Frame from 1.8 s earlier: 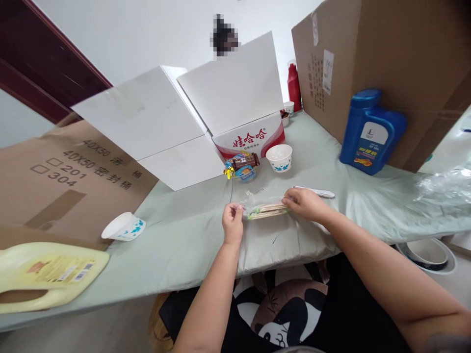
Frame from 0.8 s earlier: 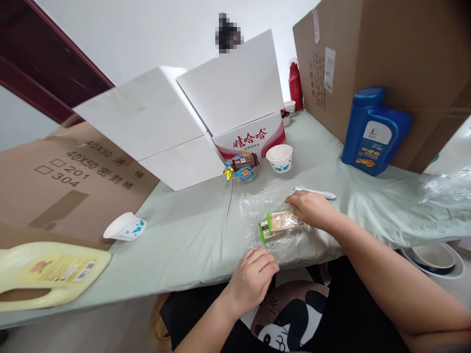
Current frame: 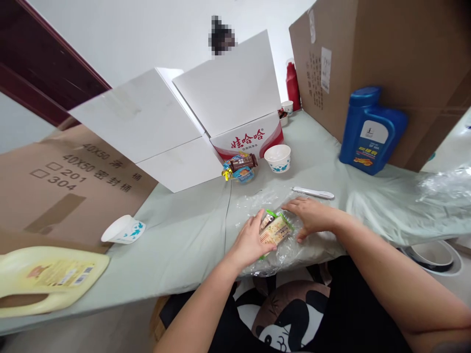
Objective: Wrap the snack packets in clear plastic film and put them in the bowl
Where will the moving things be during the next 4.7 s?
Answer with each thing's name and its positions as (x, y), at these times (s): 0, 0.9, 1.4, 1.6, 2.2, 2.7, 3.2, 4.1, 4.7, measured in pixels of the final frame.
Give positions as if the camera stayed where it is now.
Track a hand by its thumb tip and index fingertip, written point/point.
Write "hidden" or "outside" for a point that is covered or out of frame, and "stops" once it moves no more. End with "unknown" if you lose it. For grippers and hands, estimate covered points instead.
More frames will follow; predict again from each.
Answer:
green-edged cracker packets: (274, 229) (237, 154) stops
clear plastic film: (271, 239) (271, 239) (271, 239) (271, 239) (259, 226) (275, 218) (275, 222) (259, 223) (271, 216)
left hand: (276, 249)/(269, 213) (239, 155)/(234, 151) (256, 238)/(272, 203) (244, 264)/(252, 252) (230, 226)/(231, 228) (242, 211)/(242, 214) (245, 214)/(243, 215) (229, 212)/(229, 211) (260, 243)/(259, 219)
right hand: (297, 239)/(281, 209) (291, 242)/(280, 215) (287, 243)/(277, 215) (296, 253)/(276, 220) (286, 219)/(287, 226) (302, 205)/(307, 203) (287, 204)/(281, 196) (287, 225)/(283, 209) (306, 228)/(295, 220)

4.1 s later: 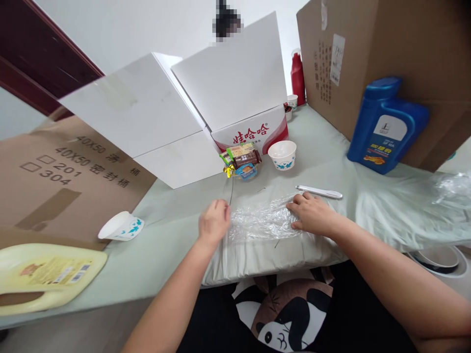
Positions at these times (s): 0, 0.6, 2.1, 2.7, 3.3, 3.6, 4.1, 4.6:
clear plastic film: (261, 222) (274, 215) (271, 215) (285, 243) (282, 212) (285, 218) (283, 218) (283, 221)
left hand: (231, 210)/(231, 208) (264, 243)/(263, 218) (263, 225)/(263, 217) (293, 257)/(298, 246) (281, 219)/(273, 215) (281, 224)/(274, 214) (285, 225)/(274, 217) (282, 255)/(286, 253)
right hand: (292, 225)/(288, 208) (313, 229)/(301, 221) (305, 209)/(304, 210) (298, 224)/(287, 222) (292, 219)/(287, 203) (301, 230)/(287, 213) (286, 221)/(277, 215) (282, 232)/(274, 214)

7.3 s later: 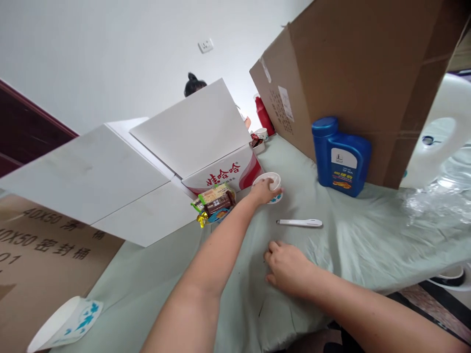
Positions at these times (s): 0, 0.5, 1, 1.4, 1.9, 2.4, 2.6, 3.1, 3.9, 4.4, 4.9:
green-edged cracker packets: (211, 195) (211, 195) (211, 195) (211, 195) (215, 193) (269, 171) (275, 157) (272, 147) stops
clear plastic film: (269, 182) (273, 158) (270, 153) (270, 153) (270, 153) (270, 153) hidden hidden hidden hidden hidden
white paper cup with blue pattern: (271, 188) (274, 161) (273, 156) (273, 156) (273, 156) (273, 156) (273, 156) (273, 156) hidden hidden hidden
clear bowl of snack packets: (218, 210) (218, 210) (218, 210) (218, 210) (223, 206) (279, 180) (283, 164) (286, 153) stops
bunch of wrapped snack packets: hidden hidden hidden hidden hidden hidden hidden hidden (94, 239) (94, 239) (89, 249)
left hand: (280, 190)/(274, 183) (285, 171)/(284, 164) (293, 200)/(292, 191) (233, 241)/(231, 237) (197, 202)/(213, 197) (256, 180)/(270, 184) (272, 165)/(276, 166) (282, 196)/(280, 189) (167, 267)/(168, 263) (132, 246)/(127, 244) unknown
right hand: (266, 279)/(268, 262) (274, 287)/(275, 268) (276, 288)/(274, 267) (271, 282)/(270, 265) (269, 283)/(267, 265) (273, 286)/(270, 266) (274, 287)/(271, 267) (281, 278)/(273, 270) (221, 294)/(220, 291) (178, 322)/(177, 329) (180, 320)/(177, 326)

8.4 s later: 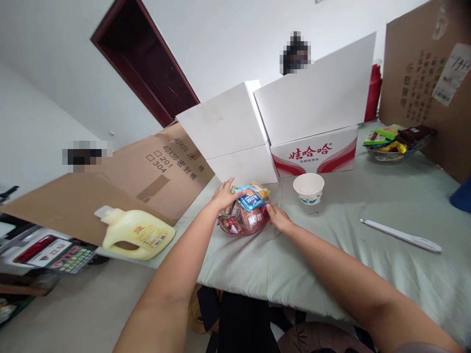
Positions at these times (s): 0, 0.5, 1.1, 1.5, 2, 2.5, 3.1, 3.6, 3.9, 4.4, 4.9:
translucent pink bowl: (246, 221) (241, 227) (244, 204) (242, 200) (253, 190) (274, 176) (259, 185) (290, 174) (285, 183) (287, 183) (294, 189)
bunch of wrapped snack packets: (244, 204) (235, 212) (228, 216) (227, 216) (234, 214) (250, 200) (241, 210) stops
left hand: (250, 190)/(244, 181) (229, 207)/(229, 199) (222, 220)/(215, 209) (224, 223)/(211, 211) (232, 219)/(214, 209) (245, 200)/(229, 195) (234, 203)/(226, 192) (236, 200)/(231, 191) (242, 204)/(237, 193) (251, 221)/(250, 213) (253, 222)/(250, 214)
right hand: (264, 204)/(263, 211) (252, 213)/(257, 201) (247, 224)/(251, 193) (250, 224)/(248, 194) (259, 210)/(259, 184) (273, 193)/(283, 170) (262, 203)/(267, 179) (288, 178)/(302, 162) (296, 173)/(306, 171) (305, 173)/(314, 180) (311, 192)/(322, 186)

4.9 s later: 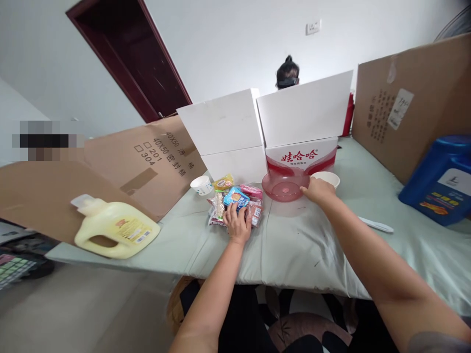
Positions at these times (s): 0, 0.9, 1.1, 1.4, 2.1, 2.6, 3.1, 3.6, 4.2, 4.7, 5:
white utility knife: (376, 225) (342, 214) (326, 213) (327, 217) (308, 233) (304, 232) (364, 242) (364, 242) (364, 242) (364, 242) hidden
reddish-brown snack packet: (255, 213) (258, 212) (284, 218) (296, 234) (296, 236) (299, 238) (298, 233) (298, 233) (295, 233) (295, 234) (288, 193)
clear plastic film: (255, 213) (261, 211) (288, 213) (301, 230) (297, 235) (299, 234) (287, 229) (295, 226) (284, 236) stops
left hand: (248, 214)/(245, 208) (258, 214)/(255, 205) (277, 216)/(279, 212) (285, 222)/(294, 225) (293, 240)/(293, 221) (292, 238)/(289, 217) (271, 223)/(266, 215) (284, 233)/(285, 225) (299, 277)/(305, 281) (299, 288)/(305, 277) (298, 298)/(307, 278)
right hand: (301, 187)/(309, 183) (353, 223)/(343, 214) (329, 221)/(323, 207) (315, 224)/(316, 207) (302, 242)/(296, 239) (314, 235)/(307, 232) (330, 225)/(328, 223) (319, 230)/(317, 222) (305, 239)/(295, 233) (299, 242)/(292, 226) (291, 199)/(283, 188)

